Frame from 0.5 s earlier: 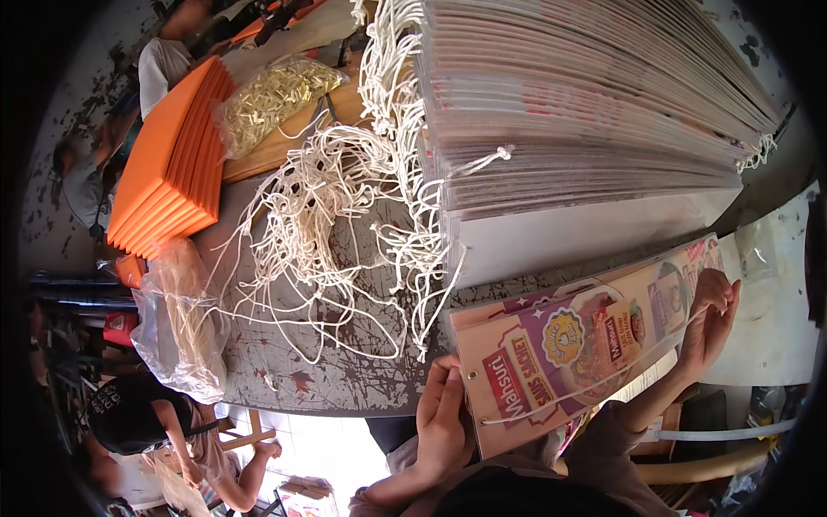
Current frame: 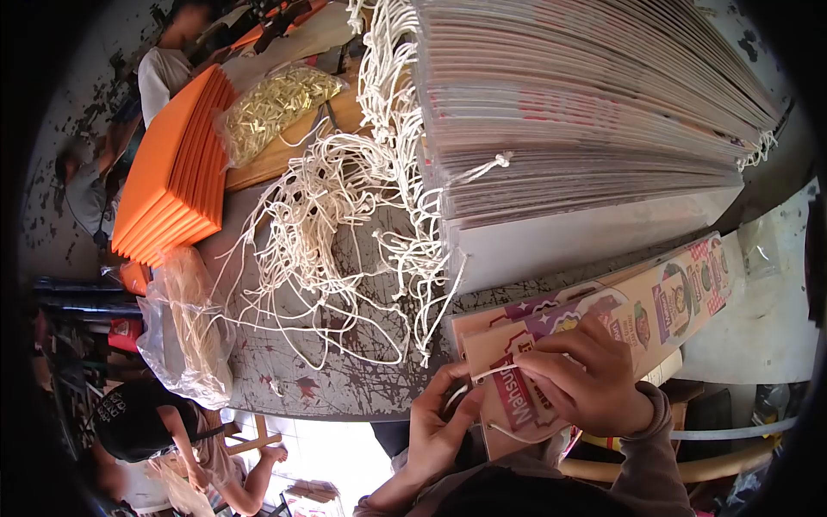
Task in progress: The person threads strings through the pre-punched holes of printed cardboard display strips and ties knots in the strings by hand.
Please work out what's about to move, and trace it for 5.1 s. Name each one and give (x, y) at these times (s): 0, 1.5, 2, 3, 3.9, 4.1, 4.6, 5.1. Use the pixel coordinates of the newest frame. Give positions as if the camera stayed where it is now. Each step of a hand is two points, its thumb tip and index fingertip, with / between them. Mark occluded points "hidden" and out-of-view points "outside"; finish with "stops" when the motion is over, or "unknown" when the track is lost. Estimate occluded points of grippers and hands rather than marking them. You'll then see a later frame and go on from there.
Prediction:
printed cardboard display strip: (618, 331) (607, 326) (605, 326) (605, 331) (612, 326) (614, 326) (615, 328) (587, 344)
white string: (514, 432) (509, 427) (507, 426) (506, 446) (462, 378) (424, 386) (474, 403) (451, 405)
left hand: (474, 388)/(476, 362) (472, 385)/(474, 365) (472, 384)/(474, 363) (474, 379)/(473, 367) (405, 378)/(412, 379) (325, 409)/(337, 401) (402, 442)/(426, 431) (416, 476)/(466, 422)
right hand: (542, 381)/(528, 355) (517, 384)/(515, 357) (517, 384)/(515, 361) (513, 393)/(518, 377) (487, 374)/(480, 337) (486, 380)/(485, 331) (482, 438)/(479, 425) (446, 455)/(445, 445)

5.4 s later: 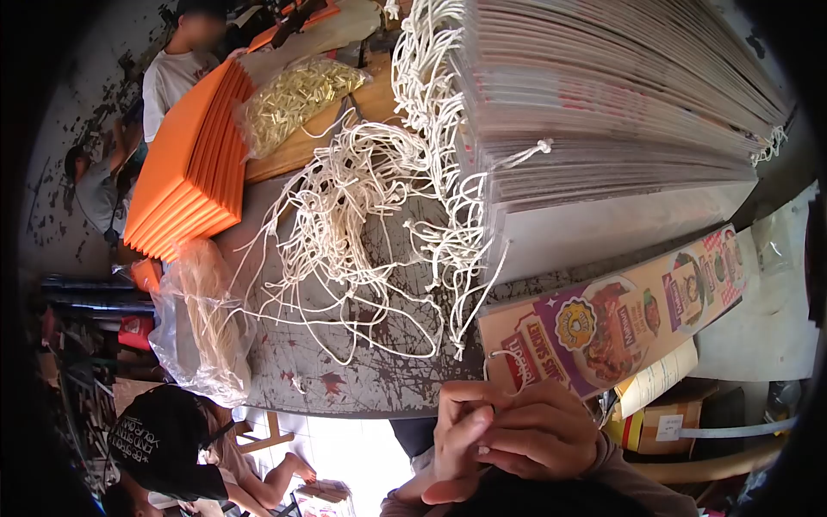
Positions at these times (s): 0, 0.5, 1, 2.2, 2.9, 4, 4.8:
printed cardboard display strip: (623, 326) (634, 324) (640, 322) (636, 326) (636, 326) (655, 325) (665, 254)
white string: (490, 390) (473, 424) (486, 422) (498, 403) (514, 400) (473, 421) (446, 331)
left hand: (444, 473)/(492, 400) (496, 384)/(495, 360) (474, 492)/(468, 460) (503, 428)/(500, 423) (511, 418)/(505, 407) (450, 439)/(421, 427) (376, 382)/(368, 374)
right hand: (479, 448)/(484, 435) outside (480, 467)/(484, 481) (491, 431)/(497, 408) (518, 428)/(515, 412) (499, 436)/(497, 404) (645, 269)/(662, 236)

